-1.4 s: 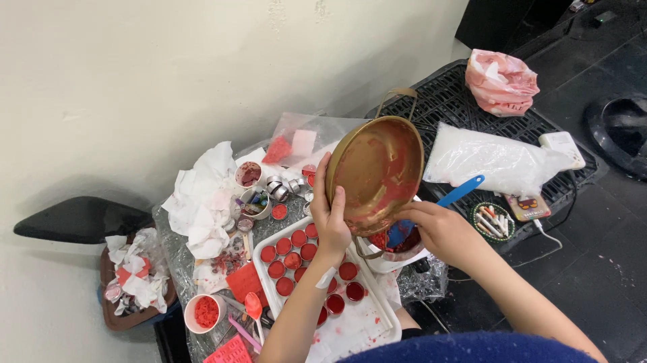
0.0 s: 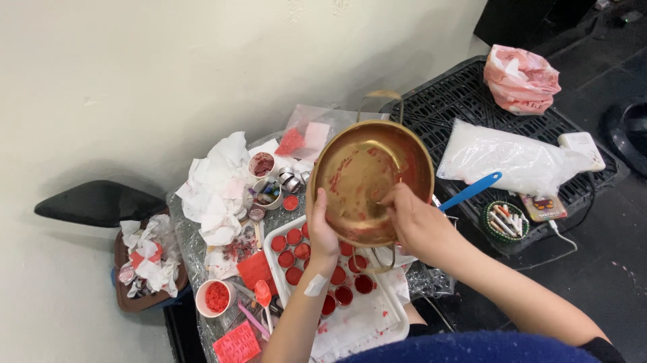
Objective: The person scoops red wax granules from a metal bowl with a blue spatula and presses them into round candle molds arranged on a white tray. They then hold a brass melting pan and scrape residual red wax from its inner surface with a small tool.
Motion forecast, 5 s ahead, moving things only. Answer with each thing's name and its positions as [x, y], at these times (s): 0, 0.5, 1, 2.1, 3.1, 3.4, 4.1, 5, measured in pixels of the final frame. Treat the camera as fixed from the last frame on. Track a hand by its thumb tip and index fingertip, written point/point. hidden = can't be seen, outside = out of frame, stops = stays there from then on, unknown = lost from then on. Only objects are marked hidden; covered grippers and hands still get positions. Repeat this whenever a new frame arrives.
brass two-handled pan: [372, 183] [326, 239] [304, 263] [338, 252] [326, 246] [319, 250] [306, 283] [318, 287]
small metal scraping tool: [381, 203] [325, 269] [295, 304] [358, 276] [430, 214] [406, 229] [293, 250] [306, 242]
left hand: [321, 189]/[320, 165] [278, 269]/[275, 243] [252, 293]/[259, 265] [287, 277]/[288, 249] [278, 273]/[291, 249] [268, 275]/[284, 250] [272, 312]/[253, 283] [284, 310]/[268, 277]
right hand: [389, 214]/[389, 202] [337, 269]/[332, 266] [313, 295]/[307, 292] [366, 268]/[362, 258] [430, 214]/[426, 202] [403, 239]/[398, 214] [310, 259]/[300, 250] [317, 249]/[314, 242]

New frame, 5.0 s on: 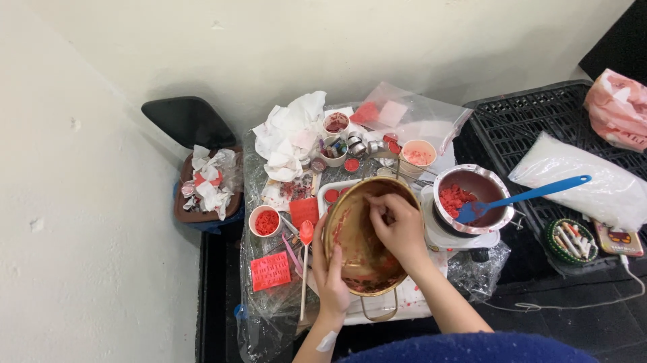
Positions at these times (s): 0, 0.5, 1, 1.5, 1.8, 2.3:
brass two-handled pan: [370, 236] [358, 233] [356, 235] [349, 235] stops
small metal scraping tool: [366, 199] [352, 203] [350, 201] [352, 198] [350, 203] [343, 205]
left hand: [336, 245]/[327, 216] [323, 246]/[310, 217] [327, 249]/[307, 221] [317, 253]/[301, 223] [324, 255]/[301, 227] [326, 259]/[302, 227]
right hand: [374, 208]/[374, 200] [360, 214]/[360, 208] [355, 206]/[358, 206] [354, 204]/[354, 194] [354, 205]/[352, 199] [348, 208]/[344, 203]

